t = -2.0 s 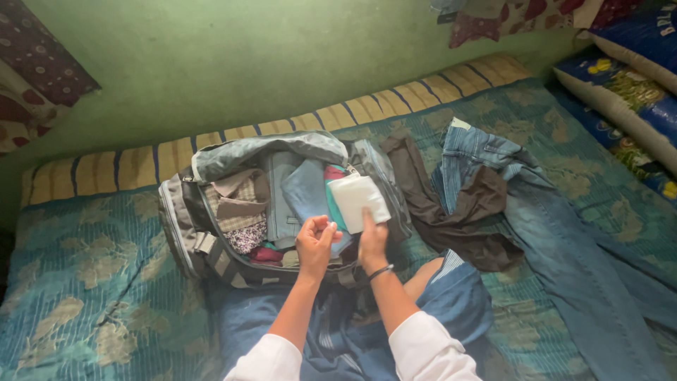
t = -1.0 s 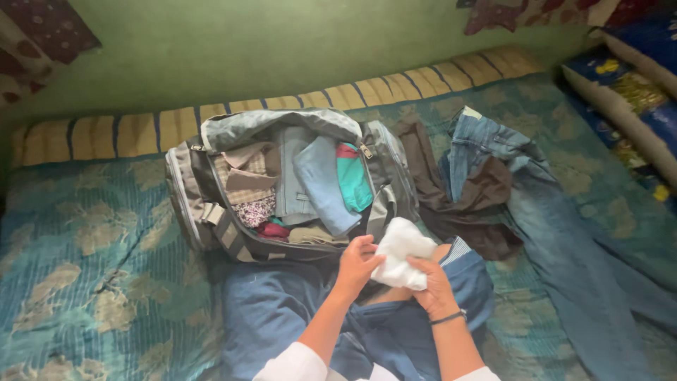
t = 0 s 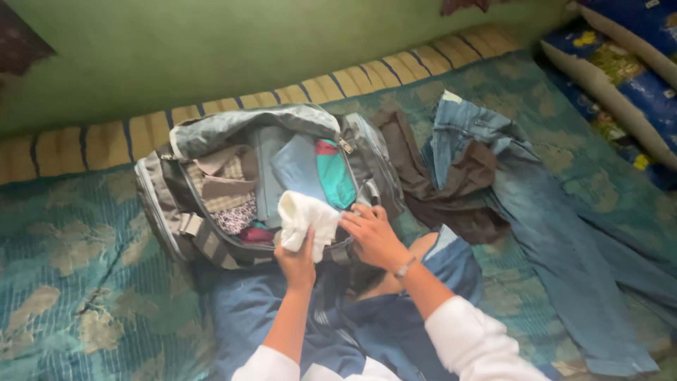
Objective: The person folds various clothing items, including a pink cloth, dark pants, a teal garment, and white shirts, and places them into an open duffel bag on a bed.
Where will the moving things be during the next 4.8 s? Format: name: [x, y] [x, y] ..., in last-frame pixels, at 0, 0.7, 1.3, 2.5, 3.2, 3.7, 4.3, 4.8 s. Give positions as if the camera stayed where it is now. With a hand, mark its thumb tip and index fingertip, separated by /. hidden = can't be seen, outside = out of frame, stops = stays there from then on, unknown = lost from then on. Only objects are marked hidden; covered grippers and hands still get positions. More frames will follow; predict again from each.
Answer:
folded white cloth: [306, 222] [359, 222] hidden [345, 221] stops
mauve-brown pants: [444, 194] [444, 194] [444, 194] [444, 194] [444, 194] [444, 194] [445, 200] [384, 282]
folded light blue garment: [297, 169] [297, 169] [297, 169] [293, 164] [299, 168] [313, 158] [304, 180] [304, 180]
left hand: [315, 231]/[306, 222] [354, 242]/[356, 234] [367, 246]/[359, 224] [265, 144]/[258, 140] [317, 171]/[285, 129] [303, 153]/[295, 140] [320, 297]/[312, 280] [331, 254]/[378, 260]
right hand: [360, 241]/[344, 224] [370, 236]/[364, 229] [368, 241]/[364, 234] [367, 229]/[362, 226] [370, 224]/[365, 220] [412, 214]/[417, 205] [407, 223]/[418, 211] [353, 347]/[347, 342]

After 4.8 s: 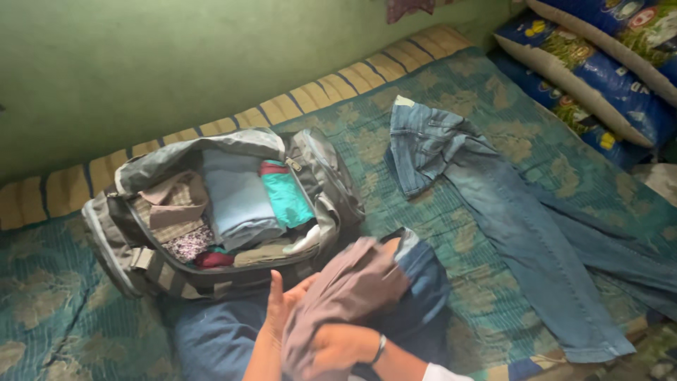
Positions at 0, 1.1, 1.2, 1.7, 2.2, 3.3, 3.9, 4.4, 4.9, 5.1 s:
mauve-brown pants: [341, 296] [289, 234] [289, 245] [267, 300] outside [290, 279] [282, 275] [272, 270] [270, 269] [271, 264]
left hand: [278, 276]/[330, 275] [287, 328]/[291, 286] [292, 356]/[298, 321] [190, 378]/[206, 358] outside/[148, 380] [240, 376]/[240, 363] [249, 350]/[248, 347] [289, 318]/[275, 289] [268, 307]/[271, 292] [274, 307]/[278, 293]
right hand: [316, 367]/[310, 363] [316, 288]/[329, 245] [333, 322]/[340, 259] [324, 376]/[316, 367] [402, 332]/[400, 330] [366, 321]/[361, 318] [345, 332]/[341, 320] [305, 315]/[311, 279] [294, 314]/[305, 272] [300, 300]/[303, 269]

